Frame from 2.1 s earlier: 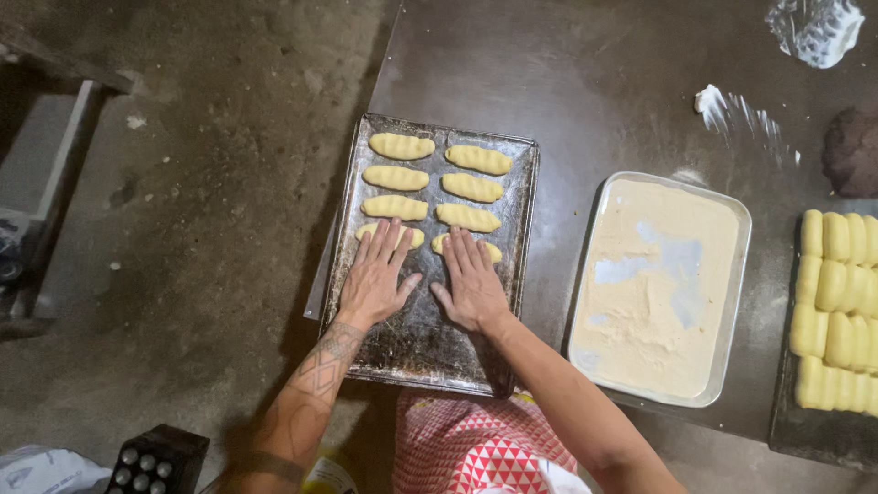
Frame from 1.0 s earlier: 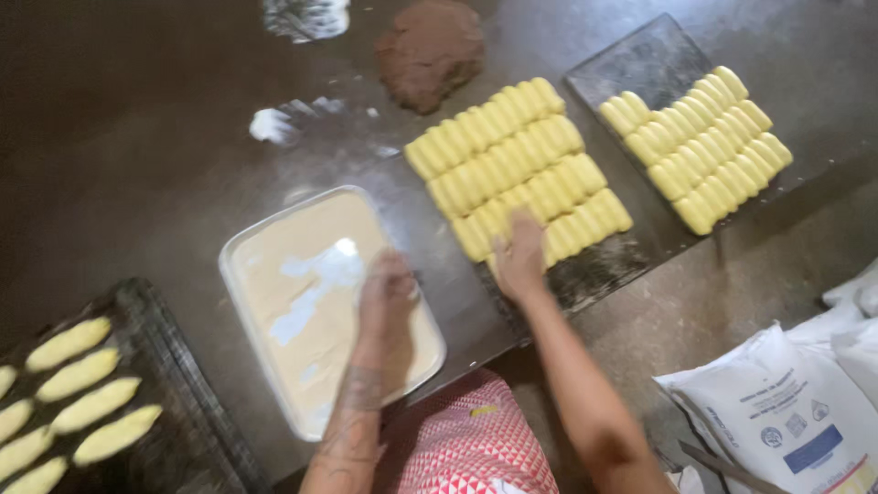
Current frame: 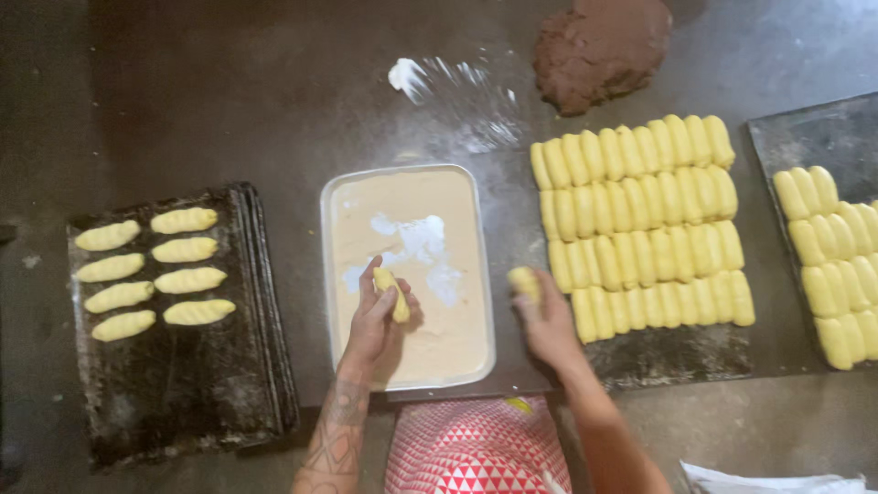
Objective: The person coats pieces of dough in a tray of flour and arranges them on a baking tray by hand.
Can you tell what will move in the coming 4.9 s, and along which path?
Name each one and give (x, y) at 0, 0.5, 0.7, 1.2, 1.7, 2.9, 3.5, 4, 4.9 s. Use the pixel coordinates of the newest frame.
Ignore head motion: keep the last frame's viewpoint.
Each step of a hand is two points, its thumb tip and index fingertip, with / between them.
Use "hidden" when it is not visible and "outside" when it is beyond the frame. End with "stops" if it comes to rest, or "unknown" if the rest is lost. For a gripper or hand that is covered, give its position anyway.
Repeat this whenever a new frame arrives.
yellow dough piece: (392, 295) (350, 235) (368, 289) (366, 299) (401, 246) (141, 370) (131, 371) (109, 371) (109, 371)
yellow dough piece: (524, 285) (448, 217) (451, 252) (494, 257) (425, 249) (204, 357) (204, 358) (189, 353) (189, 353)
left hand: (395, 281)/(390, 251) (380, 272)/(365, 232) (371, 314)/(371, 277) (357, 292)/(365, 284) (405, 254)/(409, 237) (130, 394)/(124, 369) (154, 401)/(124, 364) (288, 300)/(321, 277) (599, 273)/(580, 260)
right hand: (523, 294)/(533, 267) (425, 261)/(435, 223) (441, 307)/(449, 274) (488, 270)/(490, 248) (411, 278)/(414, 250) (184, 389)/(166, 367) (153, 413)/(169, 359) (286, 389)/(307, 319) (696, 255)/(719, 255)

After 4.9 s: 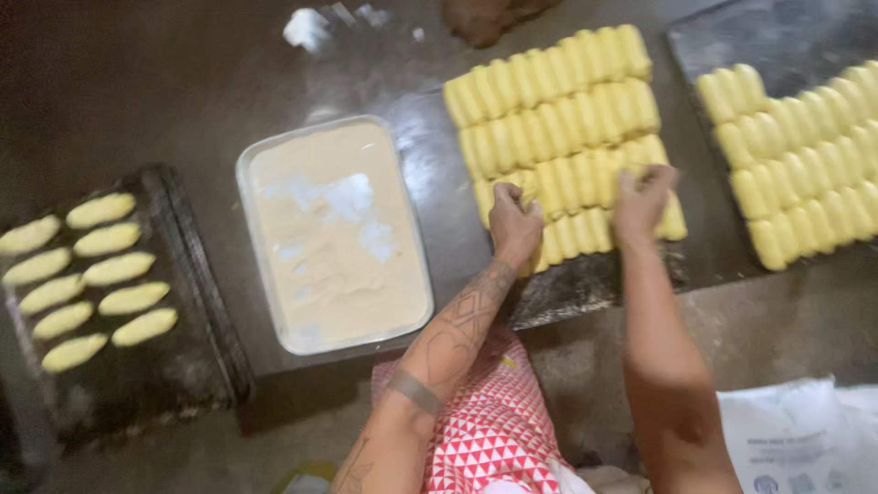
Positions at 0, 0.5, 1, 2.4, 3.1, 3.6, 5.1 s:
yellow dough piece: (524, 195) (313, 278) (315, 320) (310, 254) (90, 443) (64, 446) hidden
yellow dough piece: (639, 172) (414, 295) (366, 312) (343, 244) (187, 419) (120, 422) hidden
left hand: (532, 207)/(514, 199) (323, 284)/(317, 263) (346, 365)/(331, 326) (315, 265)/(312, 245) (94, 451)/(82, 441) (118, 450)/(76, 424) (551, 197)/(543, 187)
right hand: (625, 176)/(646, 172) (412, 309)/(417, 277) (370, 362)/(365, 327) (351, 266)/(353, 227) (215, 425)/(202, 407) (134, 449)/(116, 413) (584, 184)/(630, 156)

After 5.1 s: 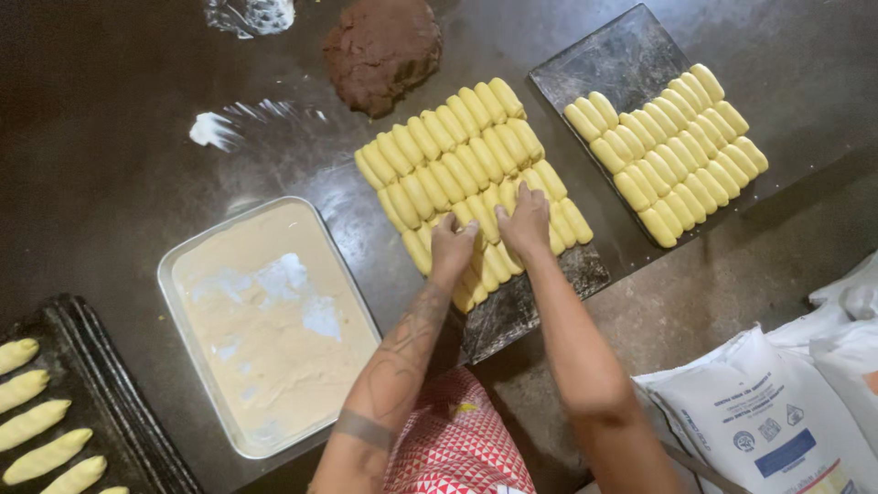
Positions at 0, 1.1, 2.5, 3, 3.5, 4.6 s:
yellow dough piece: (464, 220) (214, 277) (212, 331) (222, 371) outside outside
yellow dough piece: (510, 199) (277, 243) (317, 265) (349, 292) outside outside
left hand: (475, 221)/(467, 216) (246, 288)/(218, 253) (204, 338)/(221, 319) (201, 387)/(194, 369) outside outside
right hand: (497, 207)/(524, 180) (279, 269)/(272, 240) (311, 278)/(311, 268) (356, 287)/(349, 272) outside outside

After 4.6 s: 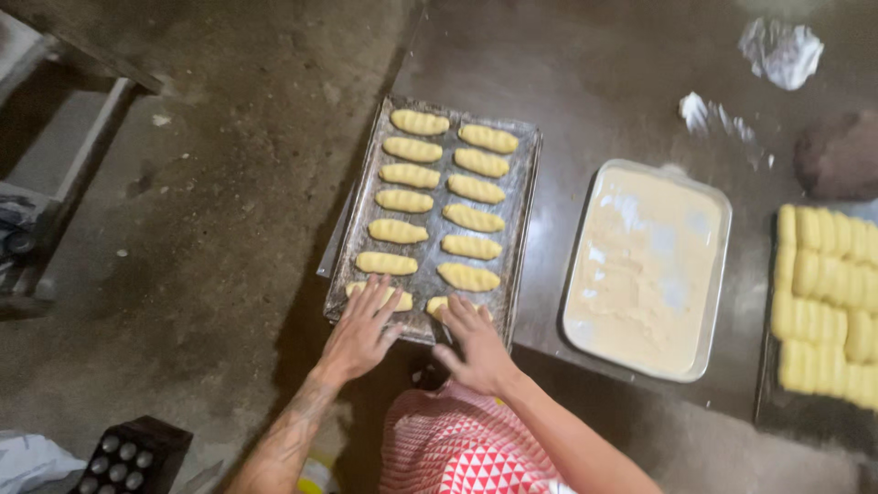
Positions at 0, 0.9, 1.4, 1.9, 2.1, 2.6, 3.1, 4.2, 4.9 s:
dark metal baking tray: (436, 224) (457, 250) (618, 282) outside outside outside outside hidden hidden
yellow dough piece: (398, 232) (409, 288) (526, 281) outside outside outside outside hidden hidden
yellow dough piece: (471, 247) (498, 297) (617, 366) outside outside outside outside hidden hidden
yellow dough piece: (386, 263) (404, 325) (502, 317) outside outside outside outside hidden hidden
yellow dough piece: (468, 277) (493, 336) (581, 400) outside outside outside outside hidden hidden
left hand: (402, 328)/(397, 286) (362, 297)/(359, 313) (470, 257)/(471, 264) (734, 460)/(716, 455) outside outside outside outside (808, 412)/(793, 390)
right hand: (440, 352)/(452, 304) (550, 305)/(543, 311) (679, 426)/(664, 422) outside outside outside outside outside outside

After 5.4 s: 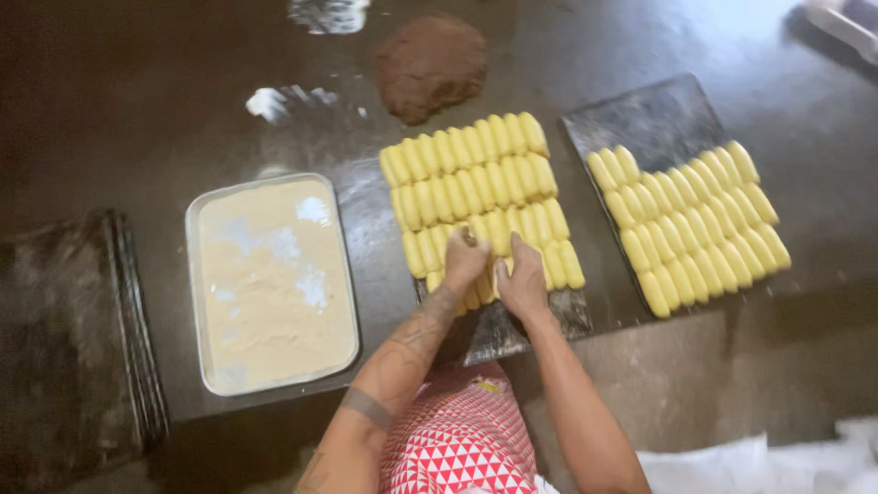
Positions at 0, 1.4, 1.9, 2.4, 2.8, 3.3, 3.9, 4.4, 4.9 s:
yellow dough piece: (476, 233) (260, 259) (274, 325) (235, 300) (280, 263) (235, 286) (40, 333) outside outside
yellow dough piece: (505, 261) (335, 245) (334, 310) (417, 221) (346, 245) (359, 252) (156, 324) (88, 282) (97, 283)
left hand: (486, 241)/(473, 233) (284, 272)/(276, 239) (293, 340)/(278, 305) (229, 302)/(244, 287) (287, 263)/(282, 256) (248, 294)/(237, 279) (56, 348)/(53, 332) (49, 330)/(15, 301) (47, 328)/(13, 294)
right hand: (498, 261)/(512, 238) (332, 256)/(330, 237) (332, 335)/(333, 299) (413, 241)/(412, 208) (331, 259)/(345, 236) (329, 256)/(333, 248) (143, 330)/(145, 315) (74, 311)/(56, 276) (58, 330)/(69, 276)

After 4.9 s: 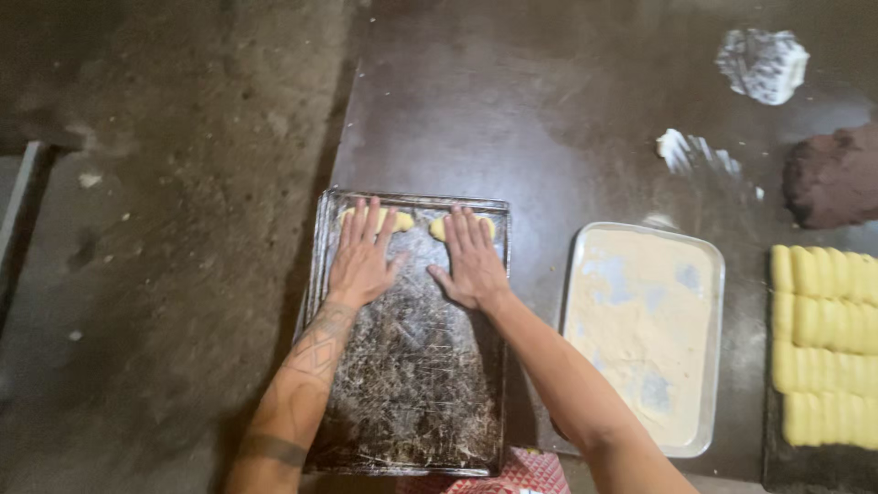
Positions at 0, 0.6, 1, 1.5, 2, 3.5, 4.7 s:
yellow dough piece: (376, 220) (388, 192) stops
yellow dough piece: (462, 228) (482, 205) stops
yellow dough piece: hidden hidden (850, 409) (810, 395) (779, 415) (664, 332) (388, 318)
yellow dough piece: hidden hidden outside outside outside outside (599, 358)
left hand: (407, 252)/(391, 205) (497, 230)/(487, 197) (683, 258)/(671, 243) (789, 388)/(766, 373) (728, 399)/(728, 378) (614, 308)/(612, 297) (380, 319)/(364, 296)
right hand: (429, 263)/(453, 213) (748, 281)/(773, 217) (709, 341)/(732, 315) (868, 390)/outside outside (847, 346)/(853, 321) (572, 352)/(577, 328)

